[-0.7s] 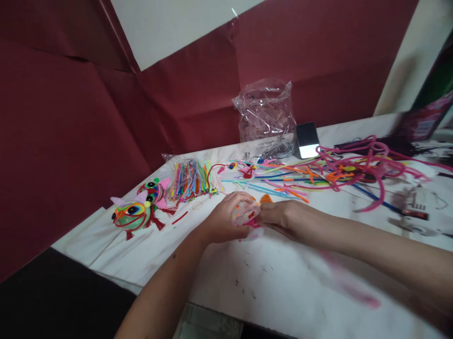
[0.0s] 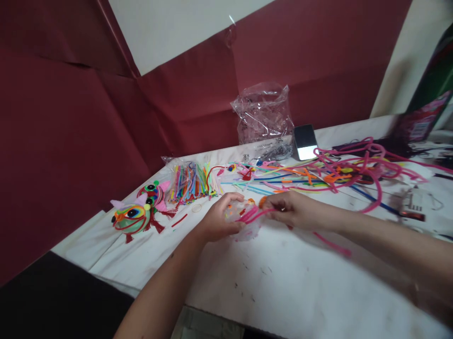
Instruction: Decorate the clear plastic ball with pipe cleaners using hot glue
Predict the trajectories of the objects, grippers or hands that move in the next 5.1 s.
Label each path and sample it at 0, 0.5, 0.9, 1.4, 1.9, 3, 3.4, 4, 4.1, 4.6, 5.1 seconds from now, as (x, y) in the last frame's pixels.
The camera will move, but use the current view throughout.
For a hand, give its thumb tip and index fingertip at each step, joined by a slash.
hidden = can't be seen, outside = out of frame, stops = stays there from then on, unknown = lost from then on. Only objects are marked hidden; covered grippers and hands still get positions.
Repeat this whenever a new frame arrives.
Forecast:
right hand: (274, 212)/(282, 219) (268, 220)/(276, 224) (270, 214)/(275, 221) (268, 216)/(276, 223) (266, 216)/(274, 221) (268, 221)/(275, 224) (267, 214)/(278, 219) stops

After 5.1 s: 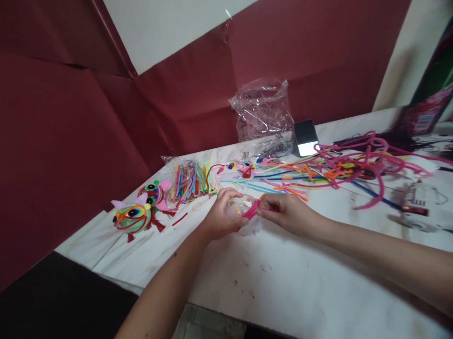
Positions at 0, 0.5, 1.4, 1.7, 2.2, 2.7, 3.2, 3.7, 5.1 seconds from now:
left hand: (258, 219)/(253, 197) (248, 231)/(258, 193) (250, 230)/(257, 192) (255, 231)/(257, 194) (259, 224)/(256, 198) (261, 222)/(253, 198) (260, 219)/(252, 199) (256, 219)/(250, 197) (257, 222)/(256, 200)

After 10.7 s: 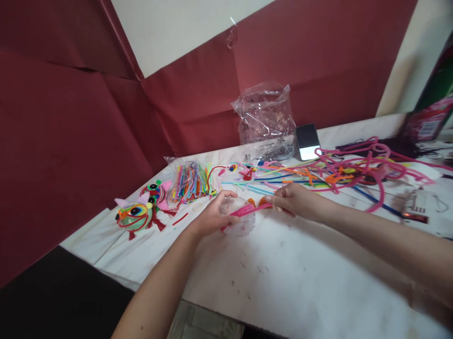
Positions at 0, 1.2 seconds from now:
left hand: (250, 219)/(247, 198) (257, 226)/(254, 196)
right hand: (270, 198)/(292, 211) (268, 212)/(274, 220)

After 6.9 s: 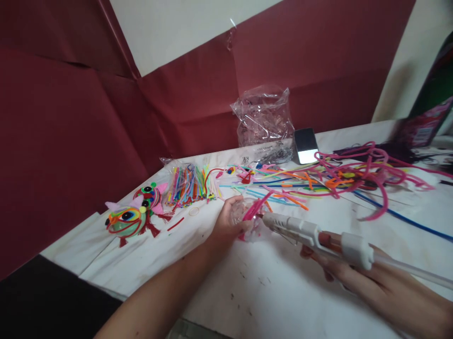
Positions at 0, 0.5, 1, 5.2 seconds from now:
pink pipe cleaner: (254, 209) (247, 204) (243, 202) (253, 211)
white hot glue gun: (322, 241) (328, 234) (330, 227) (335, 253)
left hand: (263, 223)/(252, 198) (256, 216)/(249, 196) (251, 214)/(250, 195) (259, 227)/(247, 196)
right hand: (330, 258)/(319, 256) (333, 246)/(317, 242) (333, 238)/(319, 235) (337, 272)/(327, 255)

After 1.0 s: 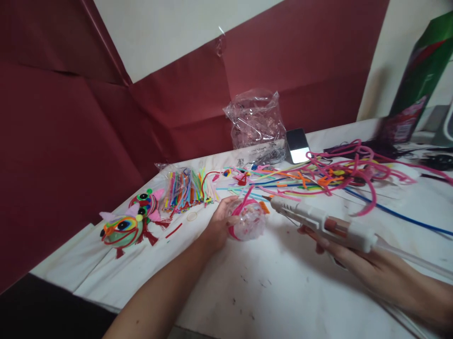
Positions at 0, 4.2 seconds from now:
pink pipe cleaner: (241, 205) (251, 215)
white hot glue gun: (326, 226) (331, 252)
left hand: (249, 218)/(247, 198) (257, 230)/(244, 199)
right hand: (329, 237)/(315, 235) (334, 270)/(324, 253)

